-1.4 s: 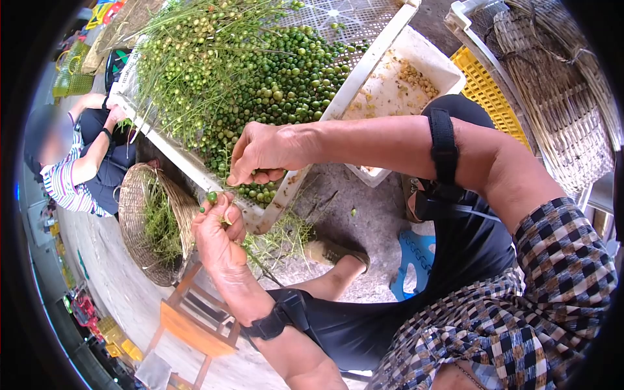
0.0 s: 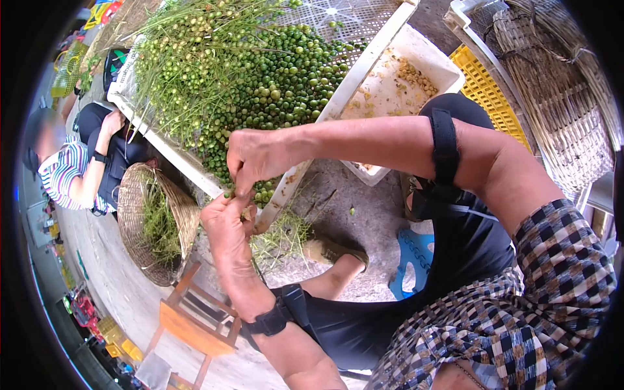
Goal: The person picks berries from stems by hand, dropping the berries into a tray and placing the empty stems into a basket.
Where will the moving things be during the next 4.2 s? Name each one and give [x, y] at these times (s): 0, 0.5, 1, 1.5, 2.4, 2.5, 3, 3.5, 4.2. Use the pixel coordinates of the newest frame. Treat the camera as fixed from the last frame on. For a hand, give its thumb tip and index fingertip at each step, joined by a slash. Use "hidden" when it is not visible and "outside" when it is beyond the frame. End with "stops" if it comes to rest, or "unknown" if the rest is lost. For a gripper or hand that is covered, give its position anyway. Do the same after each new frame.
branched green berry stem: hidden hidden hidden hidden [233, 183] [228, 181] [224, 181] [225, 178] [217, 181]
left hand: [246, 194]/[249, 191] [244, 193]/[248, 188] [248, 192]/[251, 193] [203, 235]/[210, 244] [224, 174]/[233, 171] [219, 172]/[228, 171] [226, 184]/[233, 185] [224, 188]/[231, 189] [218, 197]/[227, 200]
right hand: [242, 189]/[246, 185] [237, 170]/[227, 162] [239, 176]/[234, 186] [286, 56]/[292, 57] [277, 230]/[287, 227] [284, 241]/[290, 238] [238, 187]/[235, 181] [241, 176]/[241, 179] [252, 152]/[242, 129]

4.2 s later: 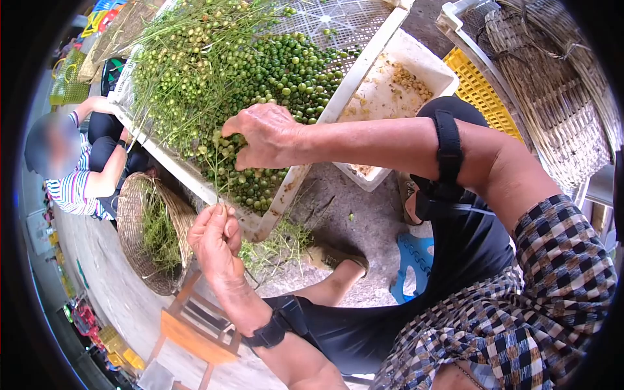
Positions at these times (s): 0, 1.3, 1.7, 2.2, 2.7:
branched green berry stem: [217, 190] [219, 191] [231, 191] [218, 191] hidden
right hand: [251, 161]/[240, 138] [230, 142]/[230, 144] [235, 151]/[224, 152] [243, 169]/[236, 169] [237, 178]/[238, 176]

